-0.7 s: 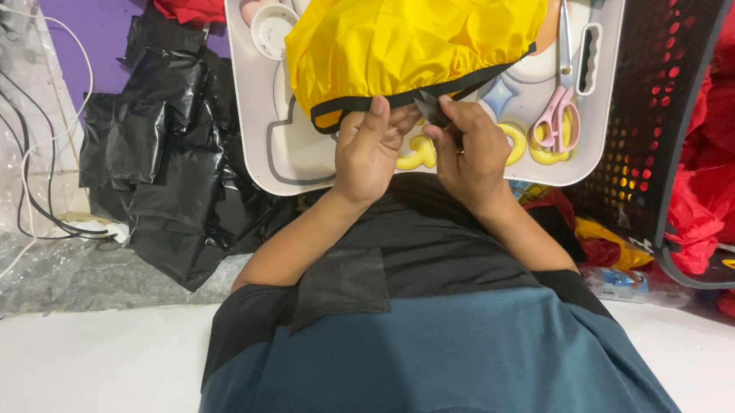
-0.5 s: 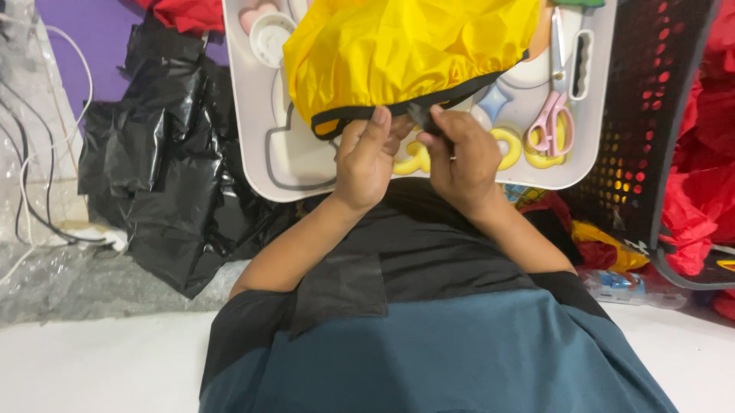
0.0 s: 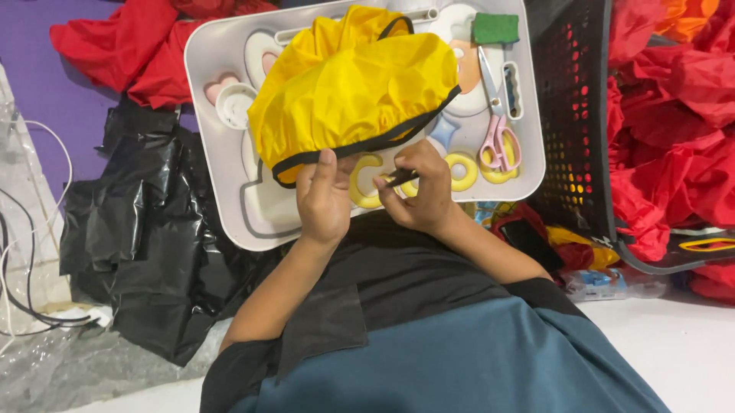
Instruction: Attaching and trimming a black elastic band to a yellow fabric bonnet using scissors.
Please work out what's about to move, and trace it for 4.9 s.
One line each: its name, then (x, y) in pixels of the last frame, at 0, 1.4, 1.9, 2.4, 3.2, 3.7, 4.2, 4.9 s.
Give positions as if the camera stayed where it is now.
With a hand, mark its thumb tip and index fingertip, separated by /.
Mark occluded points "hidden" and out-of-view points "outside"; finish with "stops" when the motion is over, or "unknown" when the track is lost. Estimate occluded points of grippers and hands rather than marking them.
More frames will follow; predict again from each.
yellow bonnet with black elastic band: (350, 94) (322, 102) (326, 105) (328, 103) (330, 106) (331, 105) (328, 106) (336, 106)
black thread snips: (399, 178) (413, 150) (396, 150) (390, 152) (379, 154) (409, 165) (419, 143) (381, 150)
left hand: (326, 157)/(362, 161) (341, 133)/(339, 122) (358, 142)/(354, 126) (346, 148)/(347, 124) (335, 156)/(362, 137) (335, 153)/(363, 133) (317, 142)/(345, 126) (329, 153)/(360, 159)
right hand: (377, 176)/(395, 158) (408, 158)/(416, 128) (390, 158)/(397, 136) (385, 159)/(393, 140) (376, 162)/(382, 144) (391, 147)/(402, 134) (399, 138)/(411, 128) (377, 157)/(386, 138)

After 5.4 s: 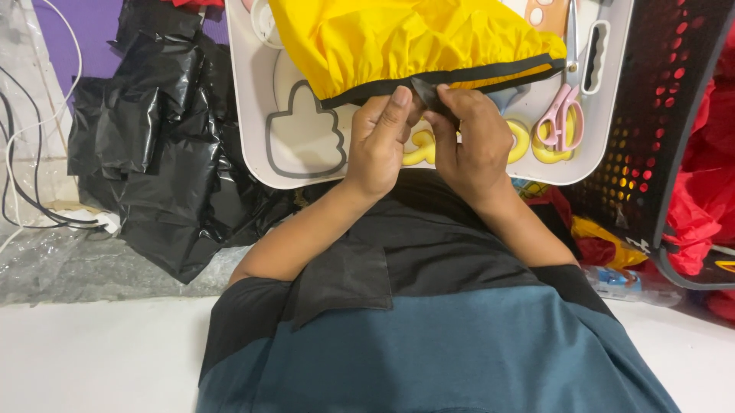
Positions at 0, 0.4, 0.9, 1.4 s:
yellow bonnet with black elastic band: (411, 37) (411, 39) (393, 16) (382, 30)
black thread snips: (434, 102) (471, 103) (512, 96) (457, 99)
left hand: (395, 99)/(421, 127) (404, 91)/(388, 132) (320, 54)/(367, 31) (384, 79)/(383, 43)
right hand: (429, 107)/(441, 89) (453, 79)/(469, 69) (496, 58)/(494, 61) (448, 110)/(466, 85)

